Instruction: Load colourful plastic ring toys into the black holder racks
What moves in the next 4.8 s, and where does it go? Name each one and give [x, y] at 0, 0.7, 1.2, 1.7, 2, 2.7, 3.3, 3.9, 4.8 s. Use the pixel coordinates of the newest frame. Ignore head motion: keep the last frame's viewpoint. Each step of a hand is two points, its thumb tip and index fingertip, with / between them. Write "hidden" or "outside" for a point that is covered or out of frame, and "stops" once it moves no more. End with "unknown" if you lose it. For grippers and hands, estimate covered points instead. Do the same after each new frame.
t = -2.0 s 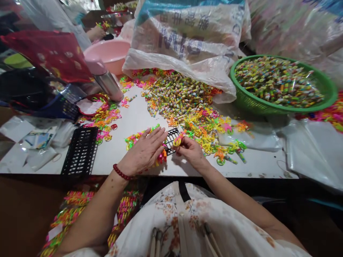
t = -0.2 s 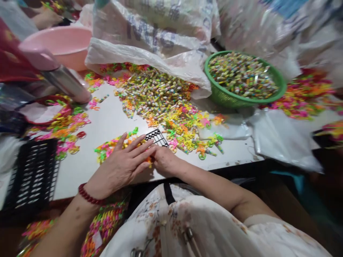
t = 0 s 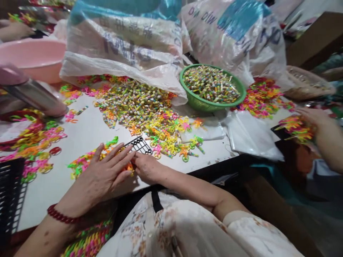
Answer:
black holder rack loaded with ring toys: [113, 160] [115, 165] [107, 166] [111, 167] [114, 170] [114, 168] [112, 167] [112, 166] [115, 163]
orange and yellow ring toy: [130, 167] [129, 176] [129, 176] [129, 176] [129, 176] [129, 176] hidden hidden hidden
yellow ring toy: hidden [169, 145] [129, 150] hidden hidden hidden hidden hidden hidden
pink and yellow ring toy: [158, 151] [158, 151] [158, 151] [158, 151] [158, 151] [144, 147] [142, 161] [137, 167] [134, 173]
left hand: [129, 171]/[137, 154] [130, 161]/[130, 142] [125, 162]/[125, 140] [130, 163]/[131, 145] [131, 165]/[133, 147] [131, 165]/[133, 147] [127, 159]/[131, 143] [131, 164]/[139, 148] [138, 172]/[145, 156]
right hand: [134, 168]/[130, 166] [174, 144]/[170, 144] [133, 152]/[130, 154] unknown

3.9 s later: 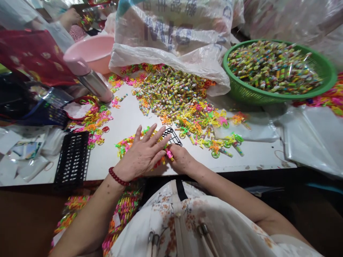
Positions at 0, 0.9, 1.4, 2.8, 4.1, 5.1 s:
yellow-green ring toy: hidden hidden [197, 129] [164, 146] hidden hidden
left hand: [163, 151]/[172, 137] [169, 159]/[178, 145] [161, 153]/[165, 134] [163, 151]/[168, 134] stops
right hand: [168, 155]/[165, 154] [186, 142]/[185, 140] [197, 130]/[195, 132] [165, 142]/[162, 142] [202, 127]/[201, 126] [206, 134]/[204, 137]

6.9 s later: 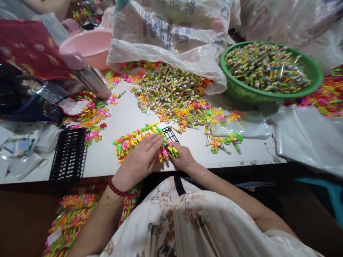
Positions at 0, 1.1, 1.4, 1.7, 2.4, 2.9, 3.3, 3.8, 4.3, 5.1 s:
black holder rack loaded with ring toys: [145, 145] [145, 143] [147, 145] [147, 144] [146, 151] [144, 149] [147, 151] [145, 156] stops
green ring toy: [236, 139] [236, 139] [236, 139] [237, 139] [171, 134] [162, 139] hidden hidden hidden hidden
orange-topped ring toy: [216, 144] [216, 144] [216, 144] [216, 144] [216, 144] [216, 144] [216, 144] [220, 146] [192, 155] [197, 158]
striped candy stick: hidden hidden hidden hidden hidden hidden hidden hidden [214, 134] [214, 155]
left hand: [158, 153]/[168, 141] [167, 157]/[172, 140] [168, 159]/[173, 139] [166, 147]/[168, 128] [163, 148]/[164, 130] [165, 149]/[166, 130] [166, 151]/[169, 133] [187, 170]/[193, 151] [204, 153]/[198, 154] [202, 154]/[194, 151]
right hand: [167, 151]/[165, 148] [168, 150]/[166, 148] [216, 144]/[215, 143] [240, 147]/[240, 147] [170, 138]/[169, 140] [165, 140]/[163, 141] [192, 144]/[189, 141] [229, 149]/[225, 146] [210, 147]/[207, 147] unknown

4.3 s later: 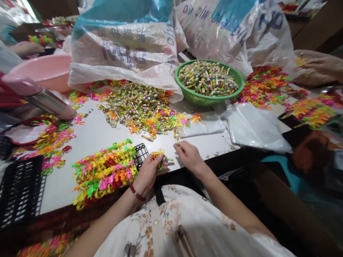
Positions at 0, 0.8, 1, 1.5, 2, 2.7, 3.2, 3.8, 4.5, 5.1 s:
black holder rack loaded with ring toys: [109, 170] [109, 170] [109, 170] [109, 170] [107, 164] [108, 160] [109, 162] [95, 159] stops
orange-topped ring toy: [159, 158] [166, 161] [167, 160] [161, 156] [144, 156] [144, 158] [145, 159] hidden hidden hidden
striped candy stick: [176, 136] [176, 154] [176, 160] hidden hidden hidden hidden hidden hidden hidden
yellow-green candy stick: hidden hidden hidden hidden hidden hidden [160, 131] [163, 130] [176, 137] [170, 145]
orange and green plastic ring: hidden hidden hidden hidden hidden hidden hidden hidden [157, 131] [159, 145]
left hand: [166, 154]/[164, 157] [165, 155]/[162, 155] [165, 156]/[163, 154] [142, 171]/[145, 157] [130, 161]/[137, 154] [136, 161]/[140, 148] [141, 163]/[142, 148] [140, 142]/[141, 136] [159, 132]/[157, 131] [158, 136]/[158, 142]

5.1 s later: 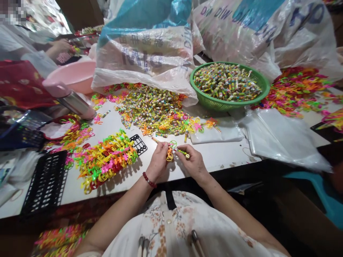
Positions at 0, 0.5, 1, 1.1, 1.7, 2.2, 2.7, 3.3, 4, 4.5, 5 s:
yellow-green candy stick: [183, 153] [183, 158] [187, 157] [188, 153] [193, 151] [184, 150] [185, 150] [181, 154] [180, 159] [183, 160] [184, 161]
orange and green plastic ring: [171, 151] [172, 153] [177, 154] [178, 155] [179, 151] [179, 151] hidden hidden hidden hidden hidden
orange and yellow plastic ring: hidden hidden hidden hidden [154, 127] [166, 145] [176, 158] [170, 158] [172, 159] [173, 161] [174, 162]
left hand: [171, 142]/[169, 147] [170, 143]/[170, 147] [172, 141]/[174, 146] [169, 137]/[171, 138] [161, 124]/[156, 128] [166, 138]/[162, 139] [181, 155]/[177, 148] [170, 143]/[169, 148] [174, 147]/[172, 152] [174, 147]/[173, 151] [176, 148]/[175, 154]
right hand: [177, 152]/[176, 149] [176, 155]/[174, 153] [181, 155]/[178, 154] [184, 153]/[181, 149] [186, 151]/[185, 150] [181, 152]/[177, 148] [179, 153]/[178, 152] [177, 156]/[175, 154] [176, 162]/[173, 160] [180, 161]/[178, 159] [179, 161]/[178, 160]

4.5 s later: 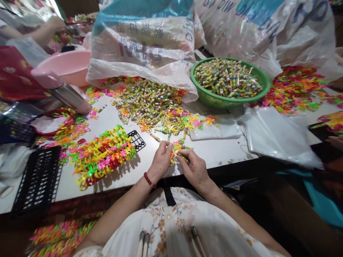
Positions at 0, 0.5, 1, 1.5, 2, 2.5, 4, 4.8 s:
black holder rack loaded with ring toys: [107, 154] [107, 154] [107, 154] [107, 154] [107, 154] [107, 154] [98, 155] [98, 158]
yellow ring toy: hidden hidden hidden hidden [166, 126] [168, 135] [126, 137] [128, 142]
left hand: [174, 143]/[172, 148] [176, 144]/[174, 151] [173, 145]/[173, 152] [167, 134]/[167, 133] [166, 127]/[164, 127] [170, 135]/[169, 135] [119, 148]/[125, 140] [128, 146]/[129, 133]
right hand: [179, 158]/[177, 155] [179, 157]/[177, 157] [177, 161]/[174, 163] [186, 140]/[185, 142] [186, 131]/[186, 132] [191, 128]/[191, 128] [128, 141]/[127, 142] [127, 146]/[127, 142]

